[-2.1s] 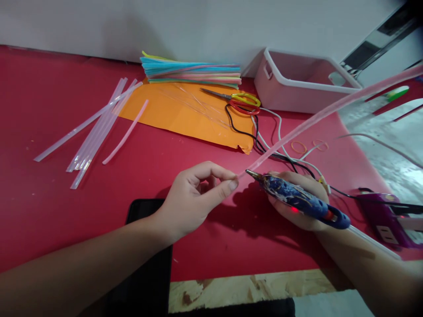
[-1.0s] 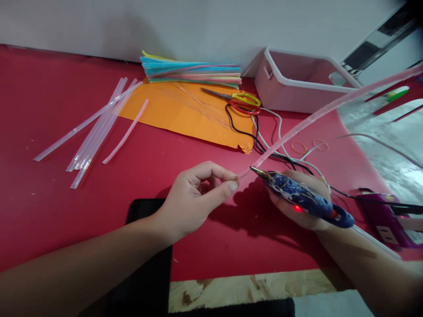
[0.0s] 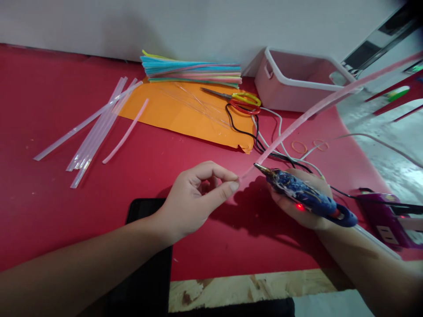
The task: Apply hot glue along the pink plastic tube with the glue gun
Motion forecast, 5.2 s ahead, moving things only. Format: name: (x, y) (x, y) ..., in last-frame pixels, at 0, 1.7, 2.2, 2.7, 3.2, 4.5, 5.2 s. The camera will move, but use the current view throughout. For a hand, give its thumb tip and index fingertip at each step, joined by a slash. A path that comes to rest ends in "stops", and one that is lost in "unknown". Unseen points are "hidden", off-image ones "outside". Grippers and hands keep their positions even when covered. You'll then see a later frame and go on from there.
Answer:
long pink plastic tube: (317, 107) (320, 106) (321, 111) (319, 117) (323, 128) (321, 120) (320, 123)
blue hot glue gun: (305, 195) (315, 191) (309, 196) (304, 198) (298, 202) (302, 201) (295, 204)
left hand: (240, 186)/(232, 189) (243, 187)/(233, 190) (240, 185)/(233, 188) (241, 186)/(233, 190) (244, 188)/(235, 189) (246, 188)/(237, 188) (251, 188)/(234, 190)
right hand: (268, 193)/(271, 192) (271, 188)/(279, 193) (269, 194)/(271, 195) (267, 195)/(275, 199) (264, 202)/(270, 202) (267, 200)/(271, 199) (264, 207)/(267, 205)

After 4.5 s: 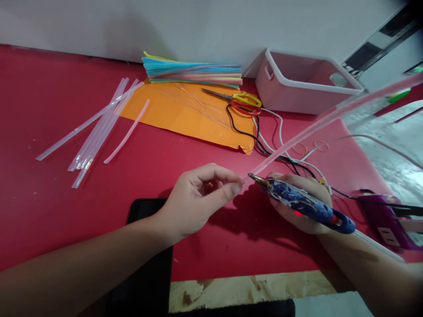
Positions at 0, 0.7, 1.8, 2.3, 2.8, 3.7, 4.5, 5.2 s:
long pink plastic tube: (321, 122) (320, 124) (317, 120) (319, 124) (325, 118) (323, 115) (319, 110) (306, 97)
left hand: (247, 189)/(237, 189) (252, 189)/(235, 191) (248, 193)/(239, 192) (248, 191)/(238, 190) (246, 189)/(235, 189) (251, 189)/(242, 187) (251, 187)/(244, 186) (249, 185)/(241, 180)

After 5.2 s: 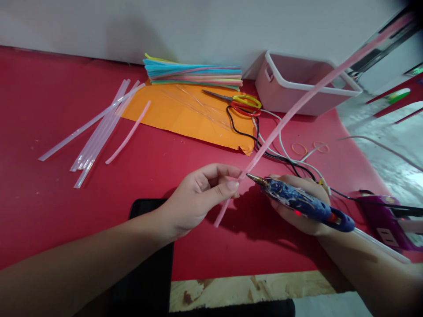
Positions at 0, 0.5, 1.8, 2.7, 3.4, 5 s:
long pink plastic tube: (304, 100) (311, 107) (318, 127) (317, 124) (318, 126) (320, 135)
blue hot glue gun: (301, 201) (298, 202) (301, 201) (303, 200) (307, 200) (321, 197)
left hand: (249, 185)/(241, 180) (249, 184)/(244, 179) (244, 185)/(248, 176) (243, 185)/(248, 177) stops
right hand: (268, 203)/(271, 202) (266, 204)/(270, 203) (267, 204)/(273, 202) (270, 203)/(273, 201) (271, 202)/(275, 201) (271, 194)/(277, 194)

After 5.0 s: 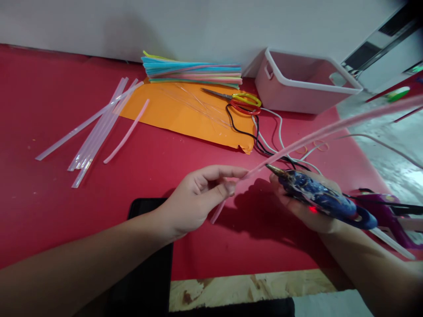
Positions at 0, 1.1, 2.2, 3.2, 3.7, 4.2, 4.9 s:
long pink plastic tube: (321, 133) (317, 119) (319, 120) (319, 125) (321, 127) (304, 100) (314, 111)
blue hot glue gun: (321, 195) (311, 197) (310, 199) (310, 199) (313, 199) (308, 198) (296, 200)
left hand: (240, 185)/(247, 177) (240, 184)/(248, 177) (239, 185)/(249, 179) (239, 183)/(251, 177) (243, 184)/(250, 180) (244, 180)/(239, 175) (248, 182)/(236, 189)
right hand: (271, 193)/(277, 193) (271, 196)/(275, 198) (271, 194)/(275, 200) (270, 195)/(275, 200) (272, 194)/(278, 200) (268, 197)/(272, 199) (267, 204)/(267, 202)

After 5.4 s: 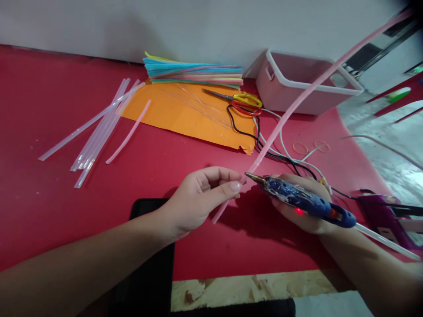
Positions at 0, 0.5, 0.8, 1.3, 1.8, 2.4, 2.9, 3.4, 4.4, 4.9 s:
long pink plastic tube: (301, 97) (314, 109) (315, 109) (317, 112) (312, 105) (310, 104) (312, 106) (265, 79) (352, 165) (383, 169)
blue hot glue gun: (301, 199) (303, 198) (304, 198) (306, 197) (308, 195) (310, 196) (312, 195) (296, 189) (255, 198) (255, 198)
left hand: (251, 185)/(241, 186) (247, 185)/(245, 182) (246, 183)/(248, 180) (247, 184)/(250, 178) (246, 185)/(250, 178) (245, 187)/(251, 178) (246, 191)/(252, 181) (220, 163)/(211, 163) (269, 201)/(232, 201) (277, 212)/(236, 204)
right hand: (268, 202)/(270, 201) (270, 201)/(272, 200) (271, 200)/(274, 201) (270, 195)/(274, 200) (272, 195)/(274, 199) (273, 195)/(273, 197) (274, 193)/(275, 197) (268, 195)/(269, 184) (262, 199)/(258, 192) (268, 200)/(265, 198)

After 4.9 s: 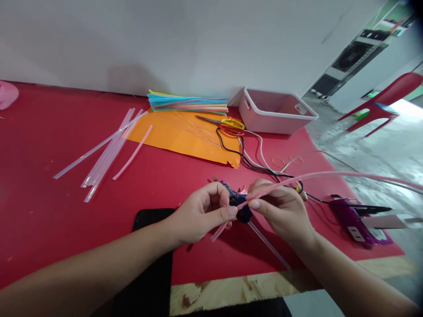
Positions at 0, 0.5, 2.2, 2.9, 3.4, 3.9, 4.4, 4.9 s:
long pink plastic tube: (311, 175) (314, 170) (283, 181) (258, 162) (285, 121) (247, 109) (192, 94) (240, 107)
blue hot glue gun: (241, 207) (241, 207) (241, 207) (241, 207) (241, 207) (238, 205) (282, 181) (271, 199)
left hand: (250, 209)/(224, 208) (251, 211)/(223, 207) (227, 206)/(214, 193) (238, 197)/(222, 191) (234, 196)/(226, 195) (213, 183)/(216, 184) (221, 178)/(213, 187) (225, 184)/(217, 194)
right hand: (247, 203)/(246, 202) (250, 194)/(254, 193) (288, 191)/(278, 186) (264, 159)/(256, 169) (241, 155)/(239, 165) (265, 201)/(237, 193) (263, 184)/(261, 177) (251, 200)/(249, 195)

